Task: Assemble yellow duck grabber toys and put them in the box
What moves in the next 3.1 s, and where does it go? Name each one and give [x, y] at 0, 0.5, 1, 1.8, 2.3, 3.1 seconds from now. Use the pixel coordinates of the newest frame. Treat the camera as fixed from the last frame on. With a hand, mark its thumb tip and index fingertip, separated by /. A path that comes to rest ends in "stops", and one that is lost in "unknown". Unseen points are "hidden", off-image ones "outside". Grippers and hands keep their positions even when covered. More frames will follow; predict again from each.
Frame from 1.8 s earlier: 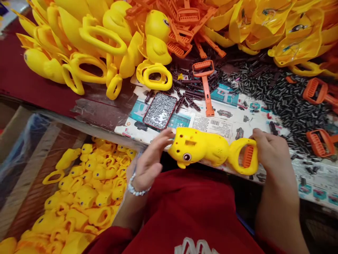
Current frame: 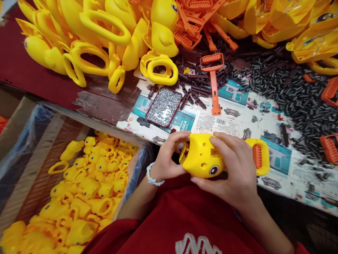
yellow duck grabber body with orange lever: [214, 155] [215, 158] [214, 159] [204, 162] [201, 162] [210, 159]
left hand: [198, 168]/[191, 136] [203, 159]/[195, 138] [203, 159]/[196, 139] [200, 189]/[198, 137] [190, 185]/[191, 138] [190, 172]/[192, 136]
right hand: [193, 169]/[211, 141] [192, 173]/[211, 146] [191, 173]/[212, 146] [190, 170]/[199, 144] unknown

